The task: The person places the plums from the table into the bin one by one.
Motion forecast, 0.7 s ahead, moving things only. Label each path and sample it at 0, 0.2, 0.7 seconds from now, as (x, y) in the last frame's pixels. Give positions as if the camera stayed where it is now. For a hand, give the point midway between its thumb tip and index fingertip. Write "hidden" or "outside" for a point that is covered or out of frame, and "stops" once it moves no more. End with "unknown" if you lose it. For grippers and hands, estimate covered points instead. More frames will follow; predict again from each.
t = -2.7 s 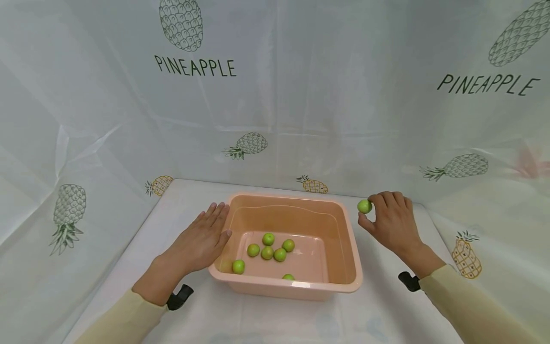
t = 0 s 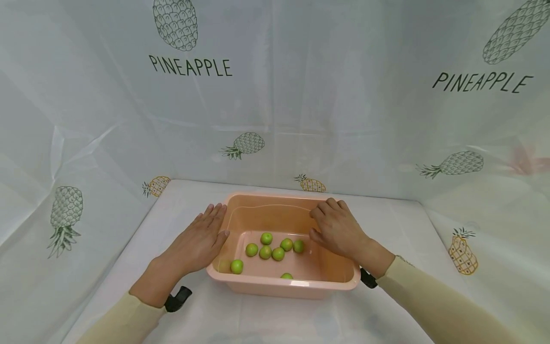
right hand: (316, 225) (324, 219) (346, 224)

